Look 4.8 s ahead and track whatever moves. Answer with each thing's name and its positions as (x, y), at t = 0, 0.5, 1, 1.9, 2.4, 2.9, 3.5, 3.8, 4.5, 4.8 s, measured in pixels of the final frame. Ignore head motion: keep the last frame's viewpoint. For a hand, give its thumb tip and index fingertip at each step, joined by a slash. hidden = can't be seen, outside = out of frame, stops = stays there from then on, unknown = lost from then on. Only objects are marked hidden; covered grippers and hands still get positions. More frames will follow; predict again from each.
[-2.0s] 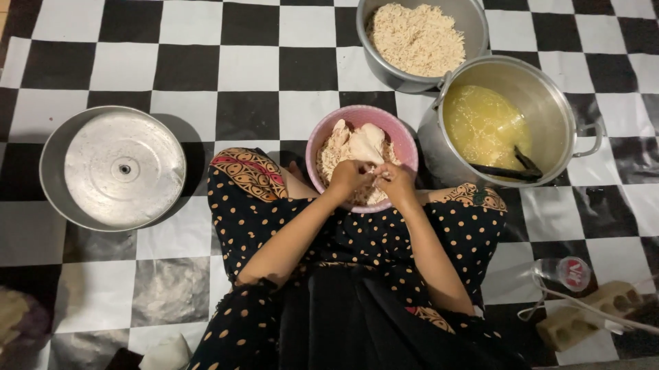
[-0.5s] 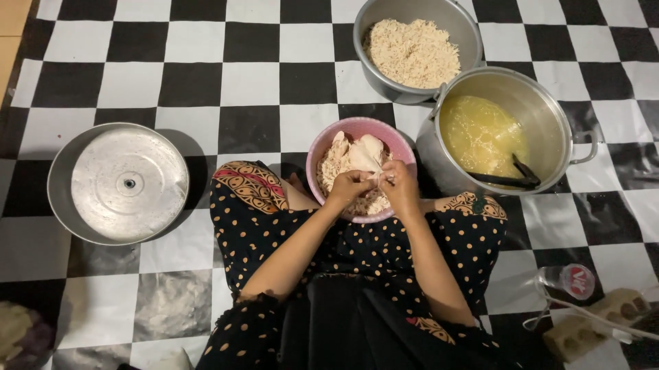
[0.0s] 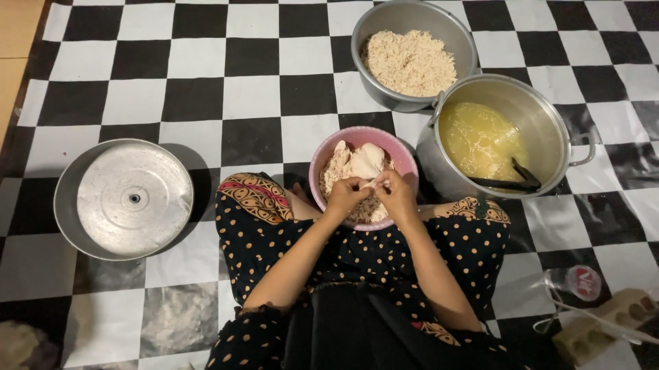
small piece of cooked chicken: (371, 185) (374, 180) (371, 184) (370, 186) (372, 184) (368, 186) (369, 186) (368, 184) (386, 182) (401, 179)
left hand: (369, 194)/(368, 190) (366, 191)/(366, 186) (365, 191)/(365, 185) (370, 195)/(368, 189) (367, 193)/(367, 186) (366, 193)/(366, 186) (367, 194)/(367, 187) (365, 195)/(364, 184) (360, 194)/(359, 190) (373, 207)/(375, 201)
right hand: (374, 190)/(374, 181) (384, 185)/(382, 178) (378, 191)/(377, 184) (374, 192)/(373, 185) (384, 190)/(381, 184) (372, 193)/(373, 186) (380, 191)/(376, 184) (375, 192)/(374, 182) (387, 184)/(384, 176) (406, 185)/(403, 173)

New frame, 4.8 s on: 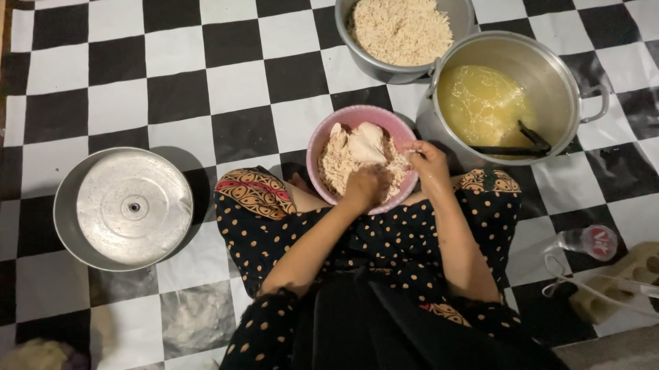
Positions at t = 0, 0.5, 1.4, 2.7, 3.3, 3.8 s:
chunk of cooked chicken: (337, 135) (337, 135) (337, 135) (338, 134) (366, 162) (368, 161)
left hand: (378, 184)/(380, 178) (368, 176)/(365, 171) (350, 187)/(355, 174) (345, 131)/(339, 136) (357, 167)/(360, 160) (367, 173)/(365, 160)
right hand: (410, 158)/(405, 146) (394, 167)/(392, 158) (382, 180)/(376, 176) (360, 192)/(356, 185) (368, 170)/(367, 156) (371, 169)/(374, 154)

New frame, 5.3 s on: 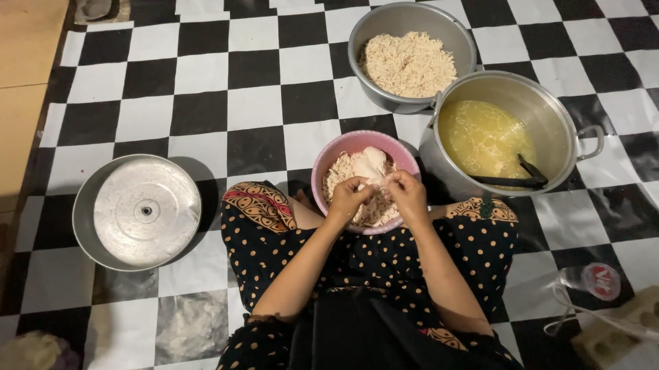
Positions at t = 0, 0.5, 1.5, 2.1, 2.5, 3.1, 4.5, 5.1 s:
chunk of cooked chicken: (373, 185) (372, 185) (367, 173) (362, 174) (364, 171) (369, 173) (369, 165) (403, 178)
left hand: (372, 189)/(371, 182) (374, 189)/(374, 183) (375, 175)/(369, 181) (361, 166)/(366, 168) (368, 187)/(363, 163) (367, 180)/(365, 170) (374, 177)/(365, 150) (359, 189)/(361, 186)
right hand: (388, 185)/(385, 181) (382, 188)/(379, 180) (383, 179)/(381, 172) (392, 175)/(389, 168) (378, 183)/(372, 174) (389, 173)/(383, 166) (383, 177)/(380, 168) (400, 181)/(397, 174)

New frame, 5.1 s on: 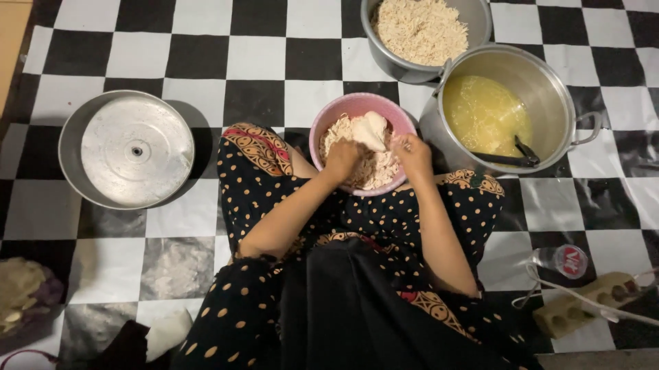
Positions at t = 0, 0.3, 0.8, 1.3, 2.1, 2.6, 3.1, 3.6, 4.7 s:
chunk of cooked chicken: (399, 146) (380, 152) (379, 152) (369, 156) (400, 150) (390, 143) (379, 141) (378, 138) (387, 146)
left hand: (354, 154)/(357, 151) (367, 156)/(364, 153) (374, 159)/(368, 158) (365, 161)/(365, 156) (385, 154)/(383, 152) (365, 145)/(361, 142) (373, 144)/(371, 140) (375, 142)/(371, 136) (374, 149)/(372, 148)
right hand: (397, 148)/(394, 141) (381, 162)/(379, 149) (382, 157)/(379, 147) (374, 163)/(372, 150) (404, 158)/(403, 143) (394, 148)/(397, 138) (382, 141)/(386, 135) (381, 148)/(382, 141) (392, 149)/(390, 138)

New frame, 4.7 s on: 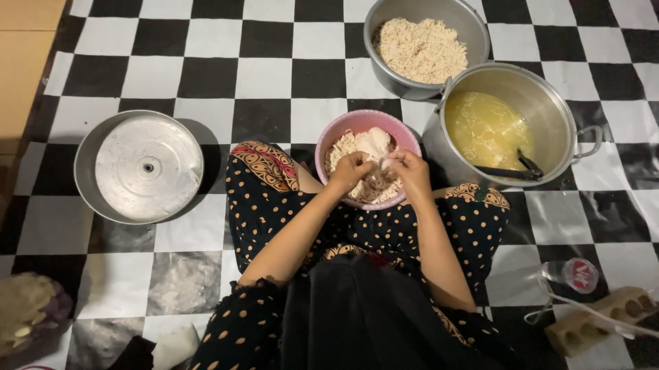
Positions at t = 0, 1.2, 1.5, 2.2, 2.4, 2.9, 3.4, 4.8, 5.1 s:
chunk of cooked chicken: (385, 163) (377, 162) (380, 163) (397, 167) (382, 167) (384, 166) (375, 177) (402, 175) (395, 183)
left hand: (373, 167)/(371, 166) (375, 171)/(374, 166) (374, 169)/(371, 161) (371, 176)/(370, 174) (378, 175)/(375, 172) (376, 177)/(367, 171) (368, 182)/(364, 180) (351, 163)/(350, 162) (380, 187)/(379, 186)
right hand: (391, 167)/(388, 156) (384, 172)/(380, 161) (387, 169)/(387, 160) (395, 177)/(389, 167) (383, 176)/(383, 167) (392, 170)/(388, 162) (379, 186)/(375, 175) (399, 179)/(397, 172) (395, 190)/(397, 181)

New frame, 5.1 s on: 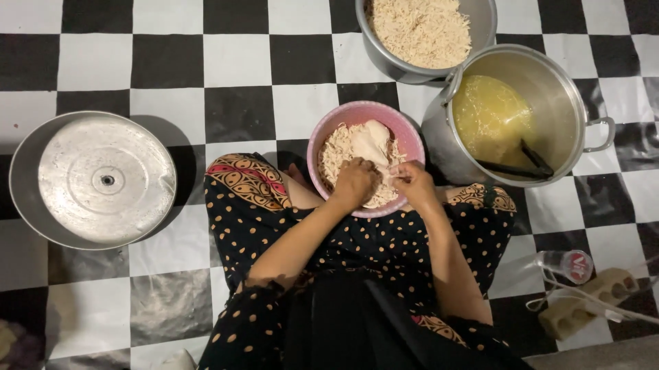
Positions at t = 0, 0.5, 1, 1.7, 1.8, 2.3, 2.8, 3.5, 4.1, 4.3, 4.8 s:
chunk of cooked chicken: (391, 175) (401, 169) (374, 168) (375, 184) (396, 169) (386, 167) (407, 165) (382, 183) (385, 175) (384, 177) (381, 172)
left hand: (376, 181)/(374, 179) (351, 161)/(351, 159) (367, 174)/(365, 172) (341, 153)/(342, 158) (342, 154)/(342, 156) (378, 174)/(374, 172) (354, 165)/(357, 159) (352, 170)/(352, 164) (370, 194)/(366, 189) (372, 188)/(369, 185) (375, 185)/(374, 179)
right hand: (391, 183)/(393, 172) (395, 176)/(398, 170) (380, 172)/(380, 166) (373, 187)/(367, 182) (392, 174)/(393, 168) (385, 178)/(386, 159) (402, 170)/(398, 158) (376, 188)/(375, 182) (390, 174)/(390, 169) (392, 183)/(391, 175) (392, 177)/(387, 169)

